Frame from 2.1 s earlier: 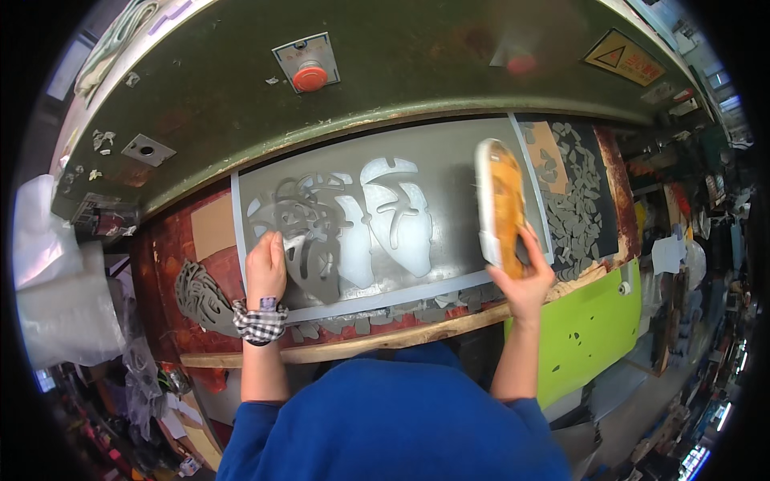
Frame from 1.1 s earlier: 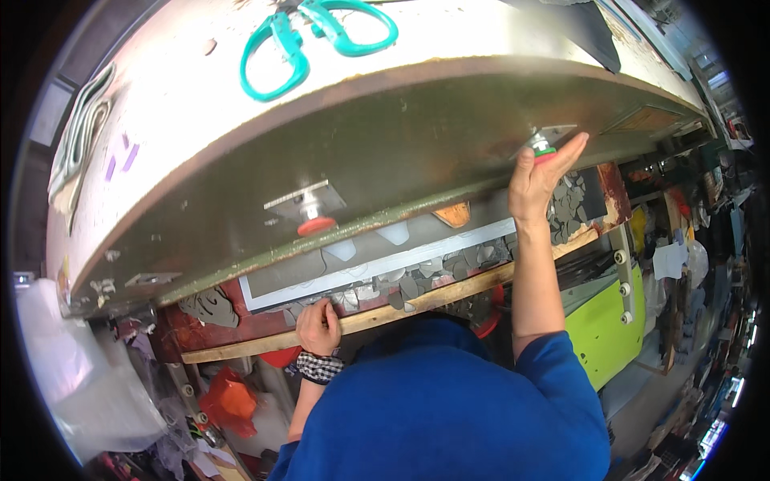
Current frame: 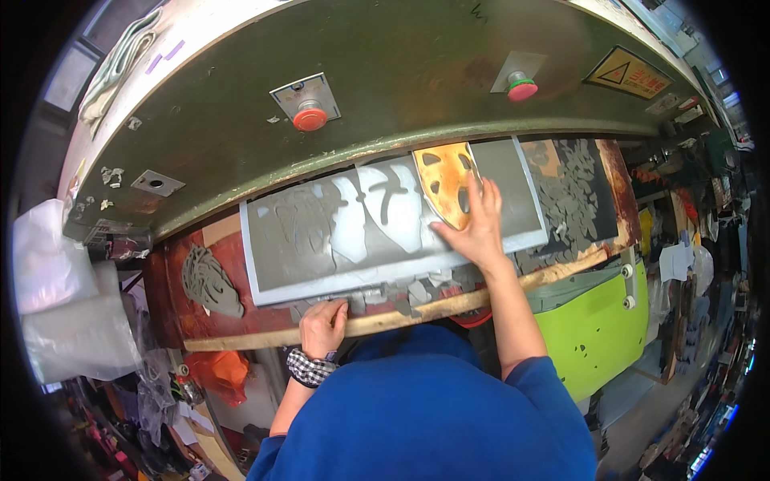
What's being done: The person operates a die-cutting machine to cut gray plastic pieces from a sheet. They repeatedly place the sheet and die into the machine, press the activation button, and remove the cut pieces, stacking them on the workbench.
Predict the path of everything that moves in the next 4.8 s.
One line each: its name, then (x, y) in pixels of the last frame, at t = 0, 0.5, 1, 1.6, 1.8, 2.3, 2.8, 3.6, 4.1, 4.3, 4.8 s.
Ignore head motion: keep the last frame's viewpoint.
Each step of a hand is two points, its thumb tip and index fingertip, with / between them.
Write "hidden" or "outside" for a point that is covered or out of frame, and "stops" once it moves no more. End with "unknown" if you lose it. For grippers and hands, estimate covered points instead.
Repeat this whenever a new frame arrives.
orange shoe-shaped cutting die: (446, 180) (476, 241) (514, 235) (570, 249) (598, 245) (517, 233) (506, 240) hidden hidden hidden hidden
red wooden sliding tray with cutting board: (397, 277) (415, 305) (415, 305) (415, 305) (415, 305) (415, 305) (413, 319) (416, 255) (429, 233) (430, 224) (479, 193)
gray perforated cut piece: hidden (466, 241) (409, 351) (322, 293) stops
left hand: (341, 308)/(342, 305) (455, 241)/(449, 248) (377, 319)/(384, 328) (295, 302)/(281, 288) (300, 302)/(287, 287) (521, 367)/(528, 358) (400, 368)/(405, 359) (374, 245)/(376, 237) (382, 235)/(386, 228) (409, 251)/(407, 225) (465, 213)/(456, 178)
right hand: (448, 224)/(475, 181) (477, 280)/(505, 245) (543, 258)/(519, 235) (586, 290)/(573, 262) (588, 296)/(596, 265) (509, 285)/(543, 249) (491, 280)/(532, 254) (502, 96)/(571, 84) (599, 227)/(615, 227) (618, 227)/(623, 224) (699, 152)/(703, 153)

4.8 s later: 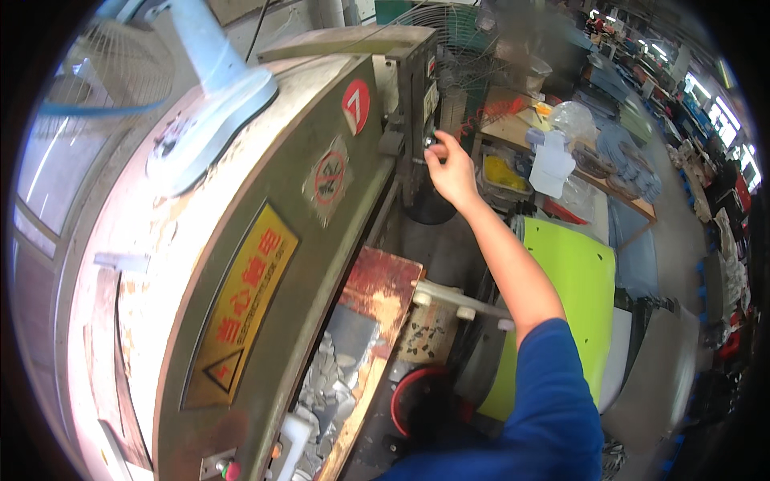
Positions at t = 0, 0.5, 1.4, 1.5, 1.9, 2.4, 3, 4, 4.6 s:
orange shoe-shaped cutting die: hidden hidden outside outside outside (351, 476) (356, 477) (449, 429) (469, 424)
red wooden sliding tray with cutting board: (343, 373) (343, 373) (375, 468) (373, 472) (363, 469) outside (372, 480) outside outside
left hand: outside (294, 466)/(270, 455) outside outside outside outside outside outside outside
right hand: (428, 152)/(436, 135) (437, 100)/(444, 76) (505, 284)/(514, 269) (468, 350)/(468, 341) outside outside outside (454, 480)/(453, 468) outside

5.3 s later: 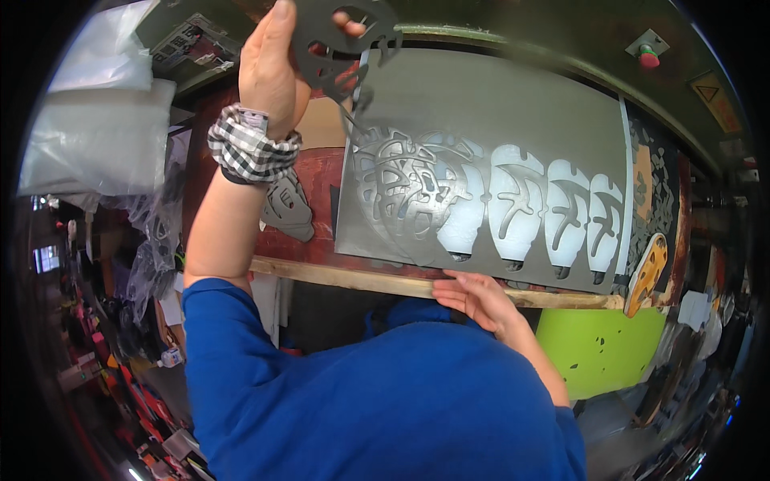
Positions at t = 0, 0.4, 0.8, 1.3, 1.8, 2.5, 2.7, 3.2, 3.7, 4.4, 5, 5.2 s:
orange shoe-shaped cutting die: (647, 274) (647, 274) (647, 274) (647, 274) (647, 274) (647, 274) (647, 274) (647, 274) (647, 274) (650, 263) (474, 128) (426, 134)
large gray plastic sheet: (499, 150) (492, 146) (492, 149) (492, 150) (491, 156) (493, 151) (489, 150) (499, 149) (495, 171) (513, 184) (514, 161) (514, 161)
gray perforated cut piece: (409, 192) (411, 181) (443, 173) (321, 21) hidden hidden hidden hidden hidden hidden hidden hidden
gray perforated cut piece: (337, 42) (406, 173) (437, 167) (321, 21) (380, 165) (243, 90) (215, 112) (240, 169) (276, 192) stops
left hand: (288, 15)/(336, 8) (399, 257)/(428, 237) (423, 166)/(436, 149) (299, 10)/outside (376, 235)/(401, 218) (154, 91)/(182, 67) (140, 121)/(156, 88) (268, 202)/(266, 182) (344, 219)/(333, 189) (399, 199)/(382, 166) (385, 201)/(363, 169) (381, 198)/(361, 166)
right hand: (458, 279)/(443, 278) (446, 249)/(407, 259) (435, 253)/(426, 250) (427, 260)/(419, 252) (417, 248)/(409, 253) (429, 277)/(417, 291) (453, 295)/(433, 293) (540, 275)/(519, 265) (554, 345)/(536, 336) (632, 285)/(660, 272) (458, 200)/(493, 133) (394, 187)/(424, 123)

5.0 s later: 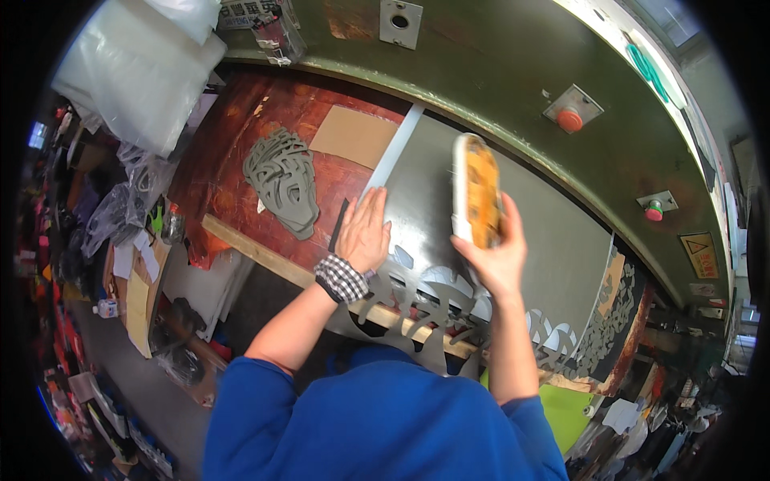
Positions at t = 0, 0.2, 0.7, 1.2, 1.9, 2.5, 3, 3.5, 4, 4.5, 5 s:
orange shoe-shaped cutting die: (479, 192) (434, 184) (451, 170) (451, 170) (451, 170) (452, 189) (527, 225) (475, 190) hidden hidden hidden
red wooden sliding tray with cutting board: (427, 265) (427, 265) (458, 225) (475, 197) (421, 238) (442, 235) (442, 235) (458, 221) (483, 187) (507, 207) (665, 305)
gray perforated cut piece: hidden hidden hidden hidden hidden (432, 169) (423, 184) (436, 154) hidden hidden hidden
left hand: (387, 226)/(381, 190) (384, 222)/(379, 186) (361, 191)/(358, 186) (401, 154)/(395, 161) (373, 205)/(369, 197) (417, 169)/(412, 168) (405, 171)/(397, 173) (382, 170)/(382, 152) (399, 119)/(395, 132) (399, 114)/(398, 123) (474, 90)/(473, 76)
right hand: (457, 245)/(503, 200) (400, 217)/(449, 172) (640, 213)/(657, 231) (630, 234)/(655, 250) (530, 215)/(540, 203) (443, 214)/(475, 175) (511, 248)/(553, 219) (479, 204)/(523, 170) (637, 172)/(661, 207) (608, 287)/(625, 299) (553, 372)/(553, 379)

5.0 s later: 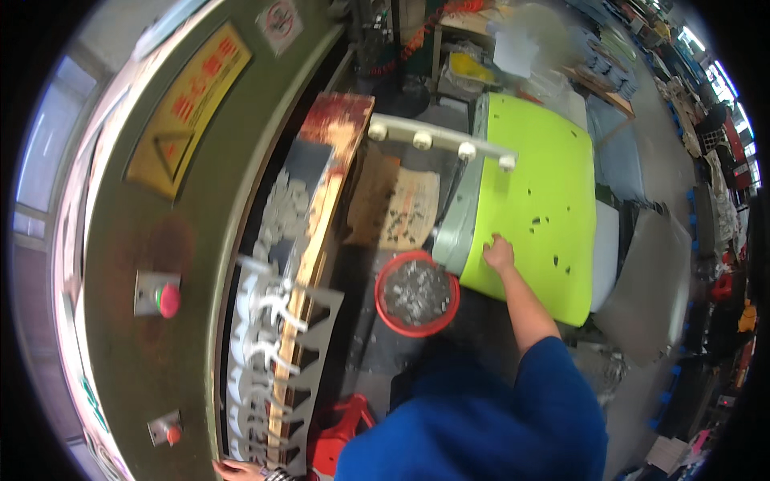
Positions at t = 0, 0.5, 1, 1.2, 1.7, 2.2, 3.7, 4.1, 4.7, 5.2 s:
left hand: (219, 458)/(208, 457) (337, 91)/(354, 65) outside outside outside outside outside outside (414, 83)/(429, 75) (309, 443)/(288, 444)
right hand: (486, 246)/(495, 238) (490, 204)/(510, 194) stops

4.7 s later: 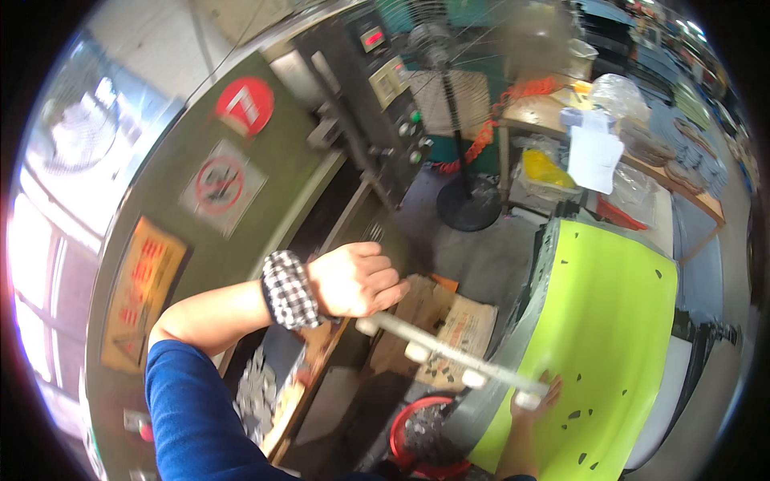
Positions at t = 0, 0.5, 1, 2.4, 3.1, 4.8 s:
red wooden sliding tray with cutting board: (283, 379) (283, 379) outside outside outside outside
left hand: (383, 297)/(407, 285) outside outside outside outside outside
right hand: (522, 386)/(550, 373) (542, 430)/(551, 423) outside outside outside outside

